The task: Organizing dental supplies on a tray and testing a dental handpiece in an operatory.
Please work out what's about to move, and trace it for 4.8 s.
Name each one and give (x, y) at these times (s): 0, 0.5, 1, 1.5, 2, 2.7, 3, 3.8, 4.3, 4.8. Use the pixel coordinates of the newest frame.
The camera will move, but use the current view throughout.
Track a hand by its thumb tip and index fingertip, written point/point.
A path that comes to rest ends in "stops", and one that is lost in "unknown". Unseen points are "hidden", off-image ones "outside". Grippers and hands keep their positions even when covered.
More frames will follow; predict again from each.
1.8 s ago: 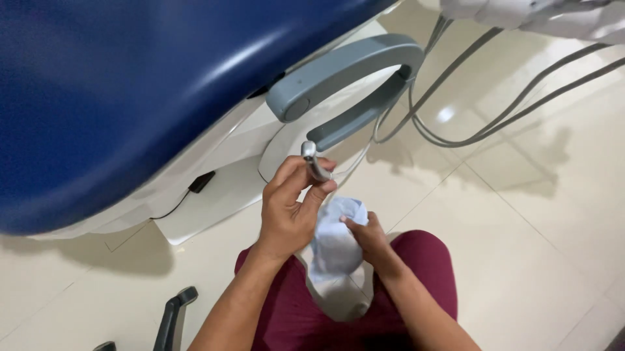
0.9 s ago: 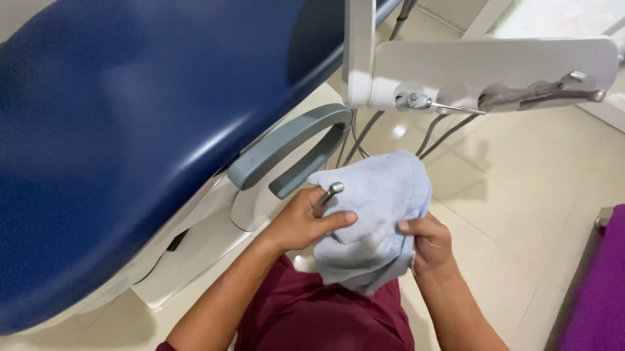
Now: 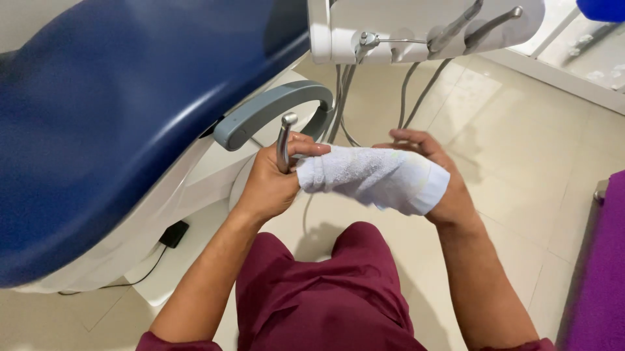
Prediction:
silver dental handpiece: (283, 148) (322, 158) (363, 178) outside outside outside outside (456, 223) (352, 223) (212, 282)
light blue cloth: (375, 177) (385, 223) outside outside outside outside outside hidden hidden hidden
left hand: (316, 168)/(327, 143) (342, 171)/(344, 174) (383, 206)/(388, 176) outside outside outside outside (341, 268)/(331, 246) (292, 290)/(283, 283) (190, 294)/(194, 281)
right hand: (402, 174)/(393, 145) (465, 223)/(418, 193) outside outside outside outside outside (430, 225)/(434, 219) (332, 233)/(334, 227) (209, 293)/(204, 287)

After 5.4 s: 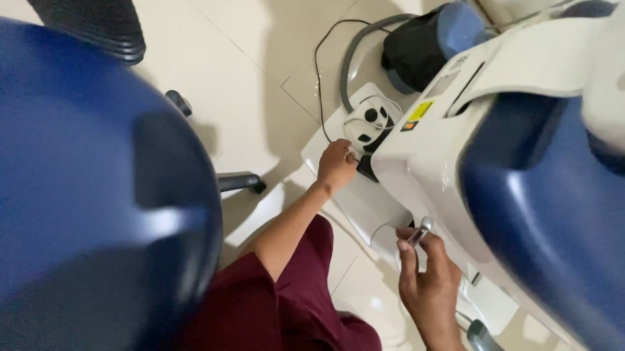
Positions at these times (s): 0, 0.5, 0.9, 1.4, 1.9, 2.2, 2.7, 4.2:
silver dental handpiece: (416, 236) (424, 231) (445, 259) (452, 276) (467, 293) (487, 340) outside outside
round white and black foot pedal: (371, 125) (367, 121) (339, 120) (278, 140) (290, 150) (299, 186) (289, 234) (290, 224)
left hand: (352, 154)/(351, 143) (379, 141)/(372, 132) (353, 128)/(334, 125) (295, 137)/(271, 133) (302, 148)/(281, 156) (314, 176)/(289, 183) (307, 234)/(283, 224) (342, 271)/(343, 256)
right hand: (403, 241)/(410, 233) (410, 234)/(411, 231) (429, 260)/(431, 260) (436, 274)/(438, 273) (451, 291)/(452, 288) (469, 335)/(471, 329) outside outside

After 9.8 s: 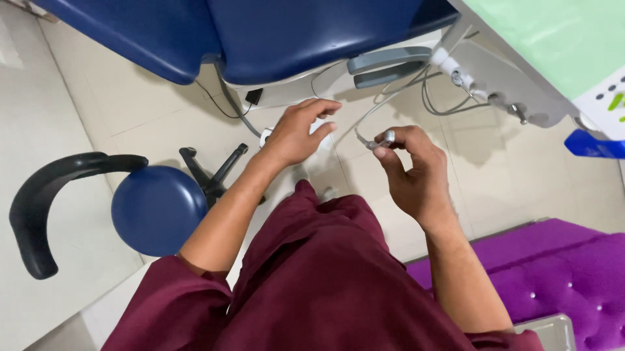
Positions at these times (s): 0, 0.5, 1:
silver dental handpiece: (382, 141) (342, 107) (311, 125)
left hand: (333, 130)/(337, 109) (312, 117)/(312, 116) (284, 145)/(274, 142)
right hand: (377, 148)/(385, 140) (339, 111)/(339, 101) (311, 129)/(310, 122)

